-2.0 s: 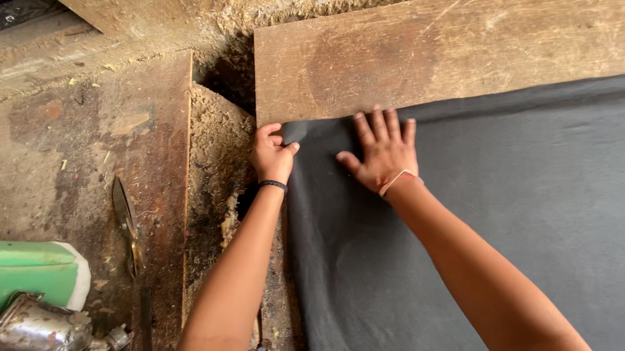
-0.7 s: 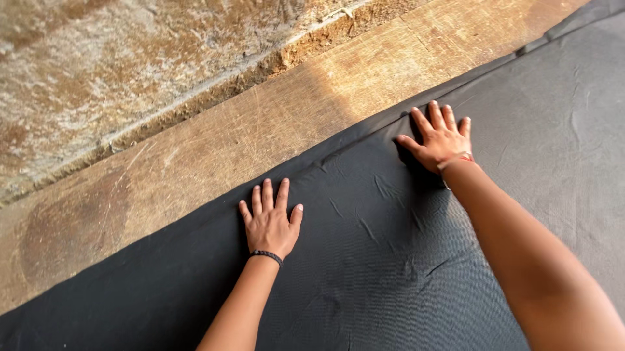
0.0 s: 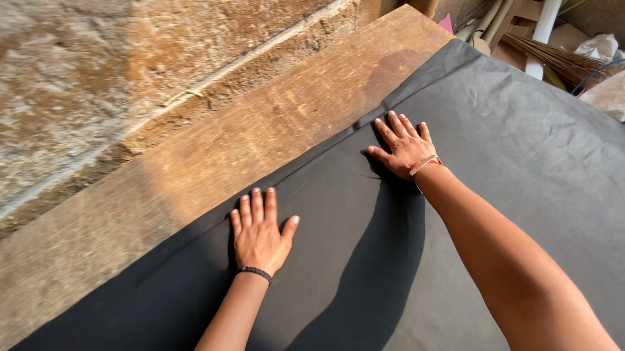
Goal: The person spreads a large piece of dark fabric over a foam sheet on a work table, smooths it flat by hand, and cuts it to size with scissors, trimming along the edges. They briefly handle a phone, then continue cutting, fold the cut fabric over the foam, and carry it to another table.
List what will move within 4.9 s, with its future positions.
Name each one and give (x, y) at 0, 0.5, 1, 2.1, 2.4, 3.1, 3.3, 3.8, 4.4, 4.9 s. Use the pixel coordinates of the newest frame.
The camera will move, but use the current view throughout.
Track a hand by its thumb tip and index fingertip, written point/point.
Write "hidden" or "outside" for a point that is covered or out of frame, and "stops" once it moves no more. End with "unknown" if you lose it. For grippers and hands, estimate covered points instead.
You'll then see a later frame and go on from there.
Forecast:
large dark fabric sheet: (342, 244) (399, 246) (402, 327) outside outside outside outside outside outside (277, 305)
left hand: (298, 216)/(269, 187) (398, 184)/(371, 149) (399, 265)/(378, 227) outside outside outside outside outside outside (279, 321)/(253, 282)
right hand: (370, 149)/(380, 120) (415, 149)/(438, 120) (587, 304)/outside outside outside outside outside outside (260, 329)/(287, 286) (265, 283)/(271, 242)

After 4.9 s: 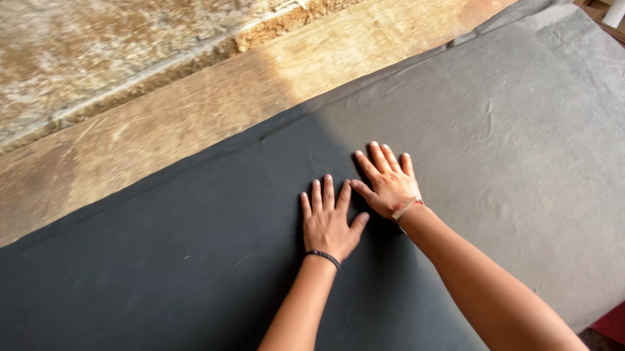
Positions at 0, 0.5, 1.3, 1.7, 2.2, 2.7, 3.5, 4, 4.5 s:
large dark fabric sheet: (361, 205) (448, 149) (489, 194) (401, 287) (208, 339) (145, 318) outside outside outside
left hand: (365, 215)/(345, 180) (478, 102)/(460, 71) (482, 172)/(462, 141) outside/(405, 322) outside outside outside outside outside
right hand: (353, 184)/(361, 153) (467, 61)/(486, 37) outside (464, 299)/(468, 256) outside outside/(128, 335) outside outside outside

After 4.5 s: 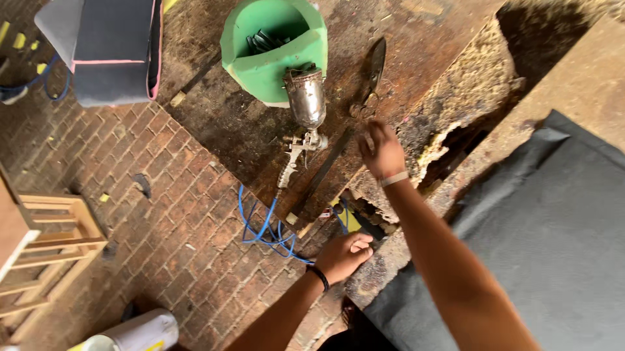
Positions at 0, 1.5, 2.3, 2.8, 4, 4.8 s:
large dark fabric sheet: (547, 253) outside outside outside outside outside
large metal scissors: (372, 83) outside outside outside outside outside
left hand: (369, 252)/(369, 241) (371, 347)/(363, 337) (359, 335)/(352, 328) (360, 342)/(355, 340) (342, 335)/(343, 332) (310, 348)/(325, 339)
right hand: (360, 137)/(365, 121) outside outside outside outside outside

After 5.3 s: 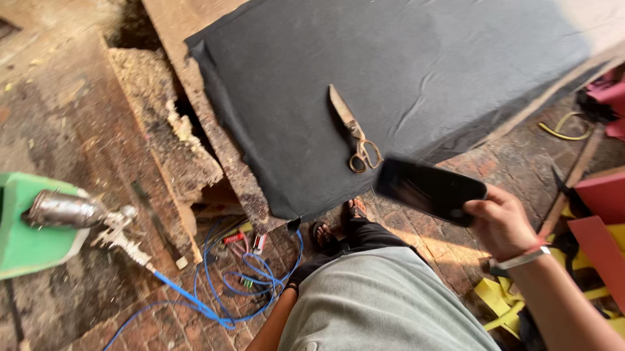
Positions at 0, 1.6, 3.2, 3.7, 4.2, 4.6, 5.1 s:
black smartphone: (430, 190) (435, 64) (431, 59) (431, 59) (431, 59) (431, 59) (432, 72)
small white earbud case: hidden (385, 124) (492, 47) (471, 45) (448, 61) (393, 137) hidden
left hand: (316, 274)/(318, 264) (390, 132)/(373, 116) unknown
right hand: (468, 203)/(459, 189) (433, 95)/(432, 85) (498, 45)/(478, 44) (477, 43)/(458, 42) (451, 61)/(439, 56) (440, 96)/(442, 90) (446, 88)/(446, 86)

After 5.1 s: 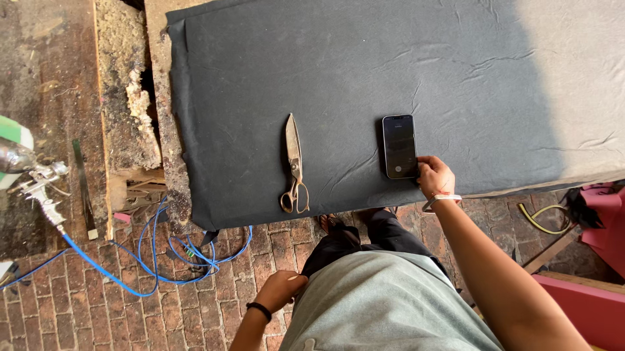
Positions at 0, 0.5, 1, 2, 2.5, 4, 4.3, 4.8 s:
large dark fabric sheet: (430, 102) (430, 102) (430, 102) (430, 102) (430, 102) (317, 153) (326, 148) (334, 137)
black smartphone: (399, 146) (396, 135) (434, 134) (255, 296) (251, 298) hidden hidden hidden
left hand: (305, 277)/(302, 292) (322, 279)/(319, 287) (325, 288)/(321, 278) (288, 334)/(293, 334) (251, 280)/(249, 263) (228, 224)/(219, 205) (226, 233)/(222, 223) (221, 213)/(222, 212)
right hand: (415, 162)/(419, 158) (375, 156)/(410, 133) (453, 120)/(395, 129) (304, 241)/(255, 235) (326, 226)/(267, 237) (296, 297)/(309, 304) (287, 293)/(303, 311) (310, 204)/(325, 192)

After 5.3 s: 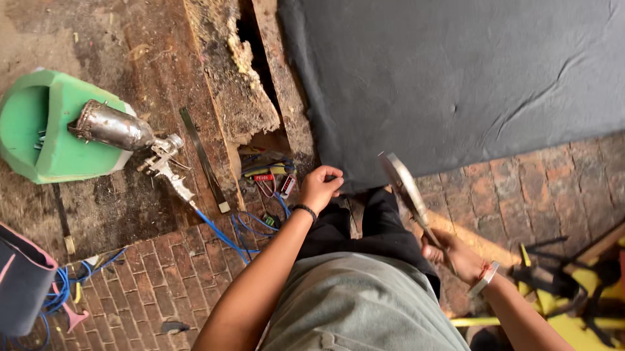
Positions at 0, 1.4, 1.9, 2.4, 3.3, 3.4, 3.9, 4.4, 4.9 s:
large dark fabric sheet: (459, 83) (481, 15) (477, 1) (573, 23) stops
large metal scissors: (415, 205) (315, 43) outside outside (439, 195) (480, 233) outside outside outside
narrow dark fabric strip: hidden (317, 99) (308, 81) (281, 66) (297, 125) (352, 157) (557, 308) outside outside
left hand: (341, 180)/(340, 177) (334, 185)/(333, 183) (330, 185)/(328, 183) (285, 179)/(284, 173) (333, 214)/(339, 212) (382, 223)/(397, 224) outside outside outside
right hand: (421, 251)/(423, 245) (316, 65)/(327, 84) outside outside (421, 212)/(424, 225) (445, 238)/(446, 252) (590, 347)/(574, 339) outside outside

